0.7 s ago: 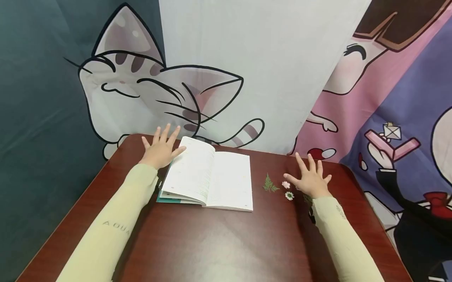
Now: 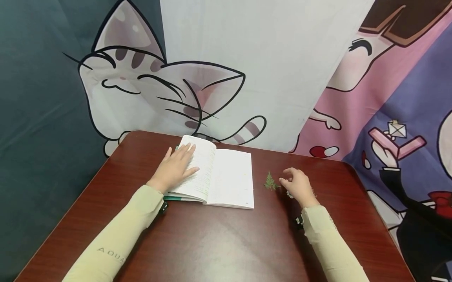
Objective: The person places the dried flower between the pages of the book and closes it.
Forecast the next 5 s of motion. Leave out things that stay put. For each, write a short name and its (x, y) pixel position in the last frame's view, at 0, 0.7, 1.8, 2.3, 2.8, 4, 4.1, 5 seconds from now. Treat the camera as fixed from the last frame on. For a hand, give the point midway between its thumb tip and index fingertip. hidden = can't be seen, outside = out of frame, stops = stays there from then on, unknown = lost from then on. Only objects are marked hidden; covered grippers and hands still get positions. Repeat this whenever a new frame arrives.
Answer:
triangular green pressed fern leaf: (270, 183) (269, 181) (265, 180) (263, 180) (263, 175) (246, 165) (243, 164) (226, 164)
left hand: (195, 157) (206, 176) unknown
right hand: (283, 176) (273, 184) (271, 187) (270, 182) (268, 178) (250, 165) (247, 165) (229, 164)

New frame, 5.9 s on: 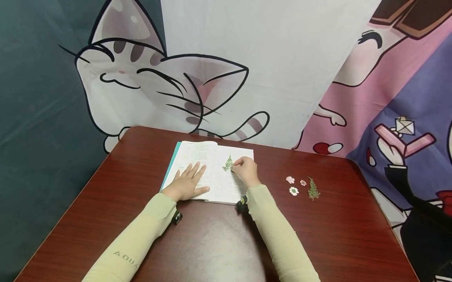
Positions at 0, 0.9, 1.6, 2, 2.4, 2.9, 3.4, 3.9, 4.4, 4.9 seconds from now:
triangular green pressed fern leaf: (229, 164) (230, 164) (230, 164) (230, 164) (230, 164) (230, 163) (230, 164) (227, 161) (219, 161) (216, 162)
right hand: (233, 168) (247, 166) (252, 174) (252, 175) (253, 172) (254, 170) (252, 169) (251, 162) (237, 157) (219, 160)

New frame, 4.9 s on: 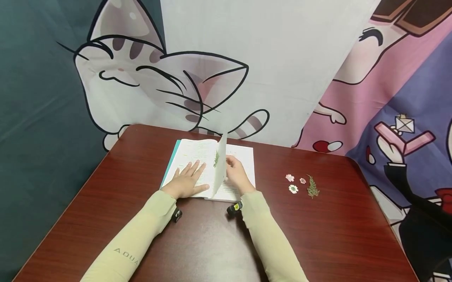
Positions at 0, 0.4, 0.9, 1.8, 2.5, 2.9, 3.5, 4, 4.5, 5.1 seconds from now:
right hand: (219, 158) (214, 164) (211, 164) (211, 164) (216, 166) (235, 169) (286, 170) (298, 176) (293, 180) (293, 182)

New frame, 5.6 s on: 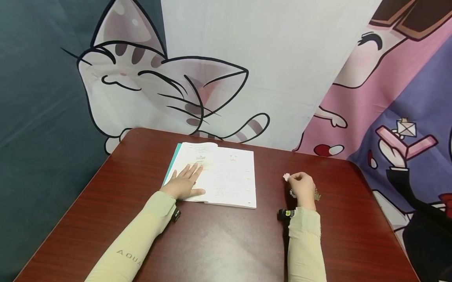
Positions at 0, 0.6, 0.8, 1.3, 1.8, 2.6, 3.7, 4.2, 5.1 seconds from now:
pale pink dried flower: (287, 176) (278, 169) (273, 168) (260, 166) (245, 166) (231, 166) stops
right hand: (293, 179) (282, 171) (278, 170) (263, 169) (246, 168) (234, 167) (233, 168) (238, 164) (254, 173)

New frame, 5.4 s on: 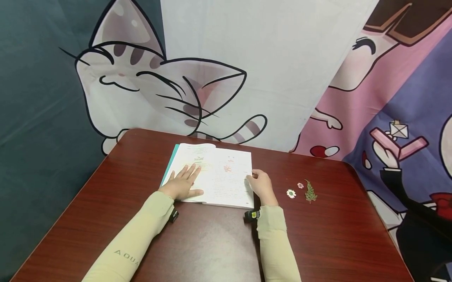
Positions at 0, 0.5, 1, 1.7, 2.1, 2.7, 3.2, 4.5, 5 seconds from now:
right hand: (250, 174) (252, 172) (252, 172) (246, 163) (230, 166) (215, 174) (212, 179) stops

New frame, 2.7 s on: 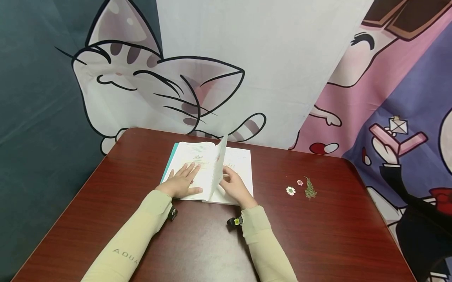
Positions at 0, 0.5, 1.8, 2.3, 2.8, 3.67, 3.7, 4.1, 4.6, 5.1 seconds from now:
left hand: (199, 178) (190, 172) (203, 159) (203, 167) (202, 169) unknown
right hand: (214, 172) (211, 177) (209, 179) (211, 180) (222, 175) (250, 167) (251, 167) (263, 169) (283, 176) (291, 187)

